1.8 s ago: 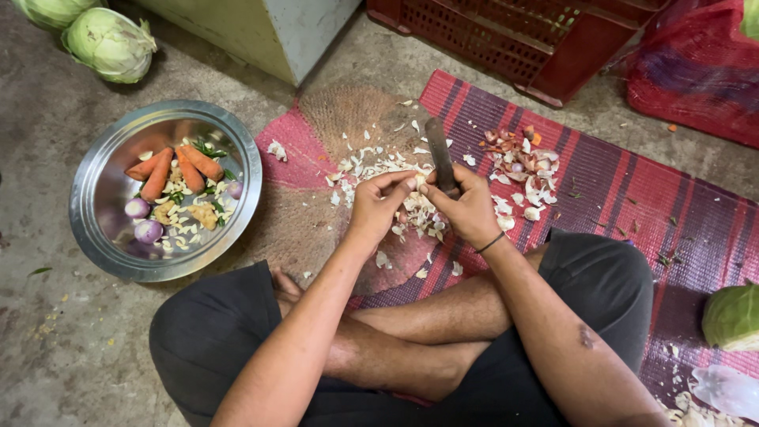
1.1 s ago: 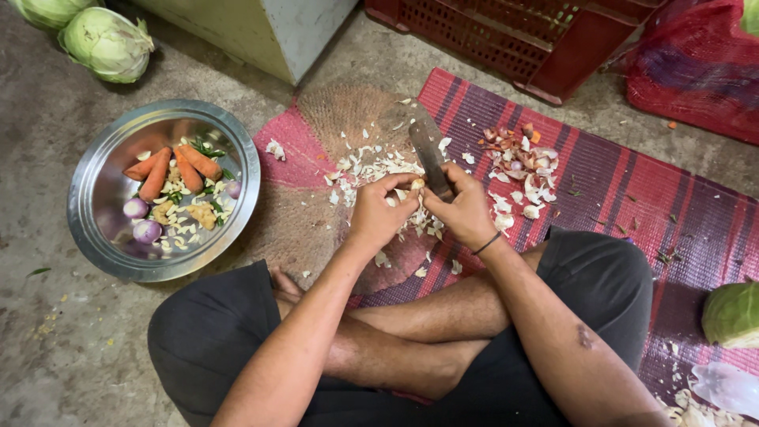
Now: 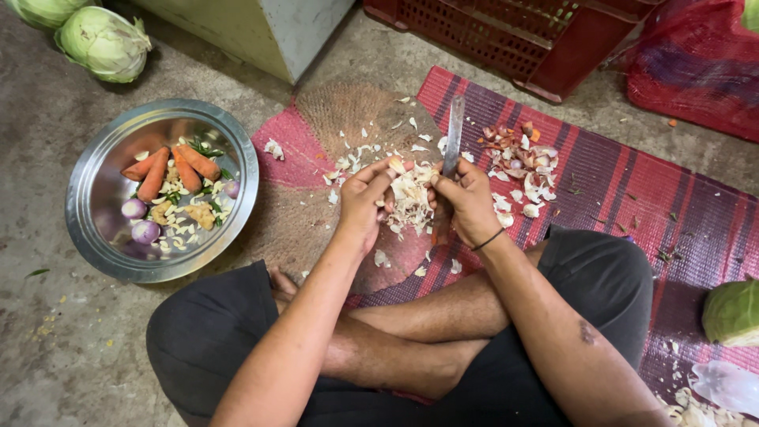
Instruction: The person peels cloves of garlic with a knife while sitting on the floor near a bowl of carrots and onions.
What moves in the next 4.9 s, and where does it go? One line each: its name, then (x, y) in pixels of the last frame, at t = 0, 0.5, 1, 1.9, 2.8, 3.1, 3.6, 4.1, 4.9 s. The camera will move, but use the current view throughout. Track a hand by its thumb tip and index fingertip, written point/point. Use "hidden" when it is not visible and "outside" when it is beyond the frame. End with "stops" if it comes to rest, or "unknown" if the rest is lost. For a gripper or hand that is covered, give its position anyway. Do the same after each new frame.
kitchen knife: (452, 147) (432, 159) (429, 168) (427, 169) (433, 161) (440, 159) (450, 155) (446, 155) (436, 165)
small garlic clove: (396, 166) (407, 170) (414, 177) (416, 180) (394, 172) (402, 174) (403, 176) (403, 181) (413, 182)
left hand: (390, 173)/(395, 159) (401, 176)/(409, 159) (413, 181)/(421, 172) (410, 181)/(422, 178) (391, 174)/(401, 163) (394, 177)/(407, 163) (398, 176)/(408, 162) (400, 183)/(406, 171) (405, 183)/(411, 178)
right hand: (436, 178)/(437, 170) (429, 175)/(433, 187) (421, 182)/(440, 190) (424, 181)/(428, 191) (434, 171)/(439, 200) (441, 165)/(441, 195) (438, 171)/(436, 174) (427, 181)/(430, 174) (423, 189)/(426, 189)

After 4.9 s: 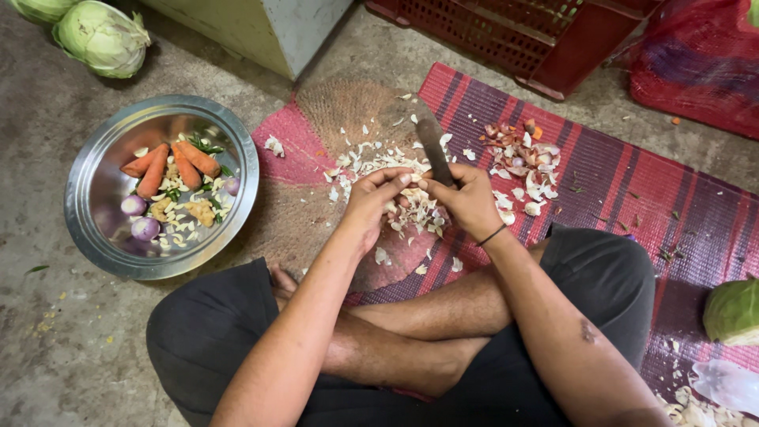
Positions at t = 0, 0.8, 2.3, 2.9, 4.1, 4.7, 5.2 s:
kitchen knife: (438, 160) (437, 163) (449, 154) (439, 158) (423, 165) stops
small garlic clove: (414, 178) (419, 187) (399, 173) (401, 177) (410, 178) stops
left hand: (406, 178)/(412, 173) (410, 184)/(418, 182) (390, 172)/(401, 169) (395, 174)/(405, 175) (407, 179)/(411, 180) stops
right hand: (424, 185)/(427, 185) (429, 186)/(427, 190) (425, 178)/(432, 177) (422, 182)/(424, 179) (420, 177)/(421, 195) (424, 174)/(431, 201) (421, 178)/(431, 207)

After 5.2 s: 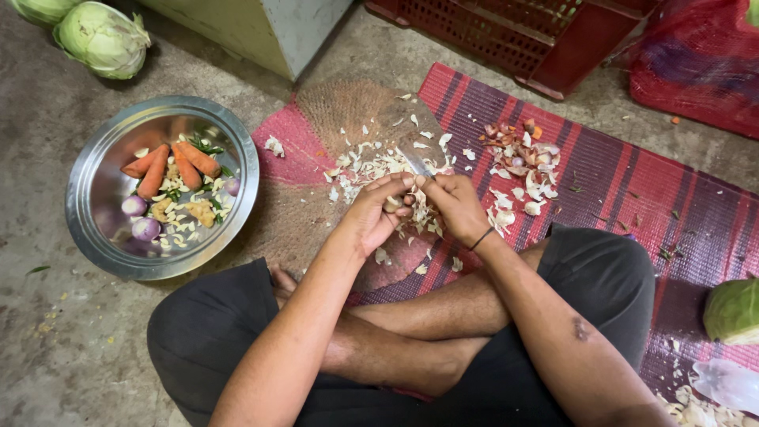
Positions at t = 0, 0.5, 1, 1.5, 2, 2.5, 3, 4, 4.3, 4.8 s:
kitchen knife: (422, 170) (421, 170) (436, 157) (439, 160) (435, 160) (451, 153) (457, 149) (436, 157) (442, 159) (426, 163)
small garlic clove: (414, 180) (415, 179) (399, 170) (405, 174) (418, 181) (418, 178) (392, 184) (414, 175) stops
left hand: (409, 181)/(412, 177) (408, 180)/(411, 177) (398, 174)/(399, 172) (401, 176)/(404, 173) (407, 183)/(415, 176) (414, 188)/(420, 175) (389, 184)/(404, 163) (398, 184)/(407, 166) (408, 182)/(412, 173) (402, 176)/(411, 168)
right hand: (421, 179)/(431, 207) (421, 179)/(429, 207) (435, 166)/(438, 194) (425, 179)/(423, 176) (427, 183)/(424, 185) (438, 173)/(437, 174) (441, 168)/(441, 169) (420, 183)/(421, 177) (420, 183)/(425, 178) (424, 179)/(427, 186)

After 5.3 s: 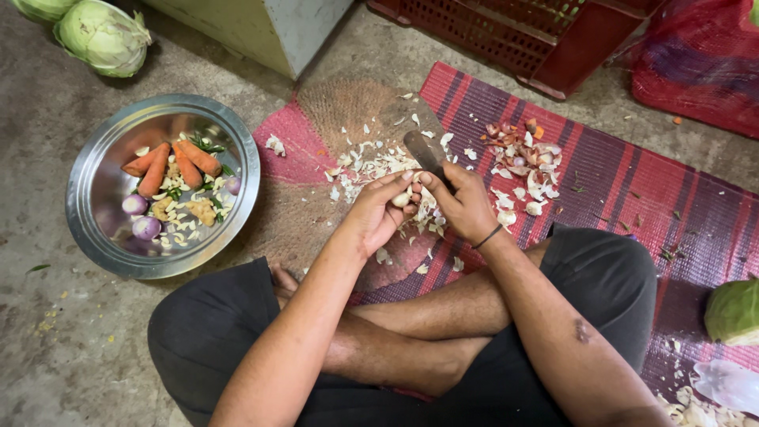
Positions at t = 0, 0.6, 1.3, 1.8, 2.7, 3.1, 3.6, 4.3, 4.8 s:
kitchen knife: (428, 163) (425, 166) (447, 147) (437, 156) (443, 157) (445, 155) (449, 153) (440, 159) (428, 164)
small garlic clove: (414, 176) (419, 175) (398, 168) (412, 174) (411, 180) (409, 178) (409, 177) (400, 174) (409, 178)
left hand: (408, 175)/(419, 175) (411, 178)/(419, 170) (398, 171)/(401, 172) (406, 176)/(405, 173) (407, 184)/(407, 169) (410, 182)/(410, 170) (410, 181)/(411, 169) (391, 176)/(398, 166) (398, 178)/(408, 175)
right hand: (424, 175)/(426, 177) (426, 174)/(431, 201) (438, 161)/(443, 182) (425, 178)/(422, 176) (423, 182)/(425, 175) (423, 180)/(424, 174) (427, 178)/(426, 172) (421, 183)/(421, 176) (418, 189)/(422, 183)

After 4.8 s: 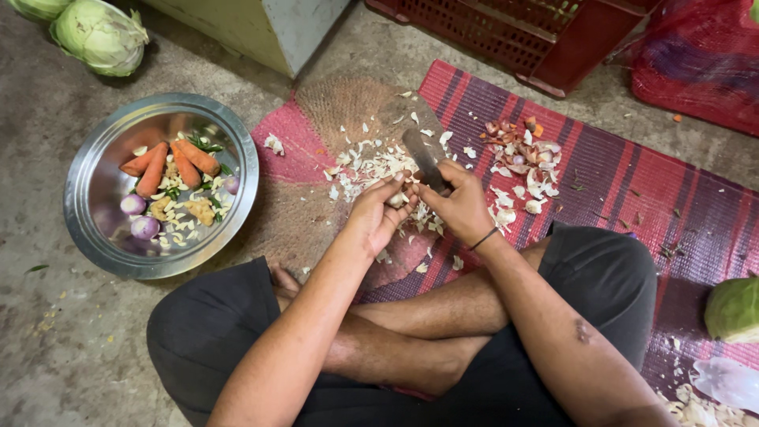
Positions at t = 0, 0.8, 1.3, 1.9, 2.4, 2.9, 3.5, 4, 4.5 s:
kitchen knife: (427, 164) (427, 168) (427, 168) (432, 163) (445, 154) (439, 157) stops
left hand: (397, 178)/(408, 174) (405, 181)/(412, 184) (407, 181)/(414, 186) (411, 182)/(418, 176) (408, 183)/(411, 173) (414, 186)/(416, 177) (412, 186)/(418, 180) (412, 181)/(420, 175) (392, 170)/(399, 170)
right hand: (417, 189)/(422, 183) (421, 191)/(431, 191) (420, 192)/(425, 190) (425, 186)/(426, 182) (430, 175)/(428, 172) (427, 178)/(425, 180) stops

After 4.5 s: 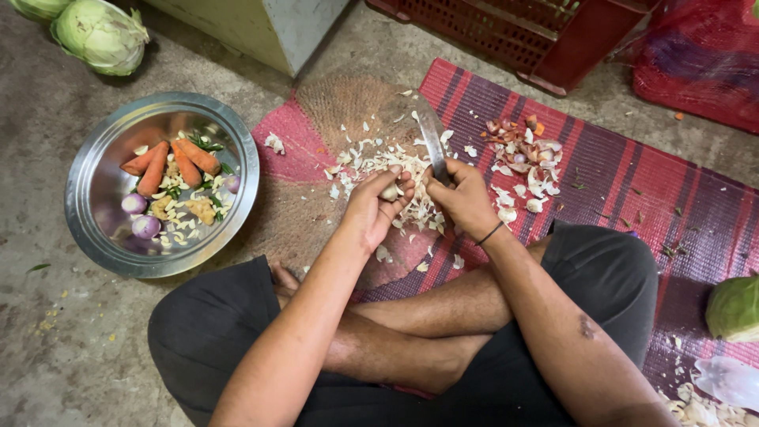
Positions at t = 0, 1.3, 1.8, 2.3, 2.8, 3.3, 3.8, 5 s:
kitchen knife: (434, 154) (415, 185) (476, 148) (464, 153) (444, 161) (454, 147) (453, 149) (416, 168)
garlic bulb piece with stem: (390, 192) (394, 205) (448, 150) (436, 162) (414, 174) hidden hidden (280, 218)
small garlic clove: (397, 170) hidden (335, 163) hidden hidden hidden hidden hidden
thin garlic clove: hidden hidden hidden hidden hidden (338, 144) (338, 170) (405, 181)
left hand: (393, 169)/(400, 168) (400, 192)/(413, 157) (300, 142)/(322, 143) (374, 163)/(383, 158) (410, 180)/(413, 166) (325, 143)/(336, 152) (360, 196)/(345, 171) (404, 181)/(407, 174)
right hand: (428, 183)/(427, 180) (399, 211)/(405, 197) (444, 160)/(448, 158) (431, 173)/(434, 161) (418, 186)/(425, 167) (454, 159)/(444, 177) (446, 162)/(443, 179) (414, 185)/(421, 186)

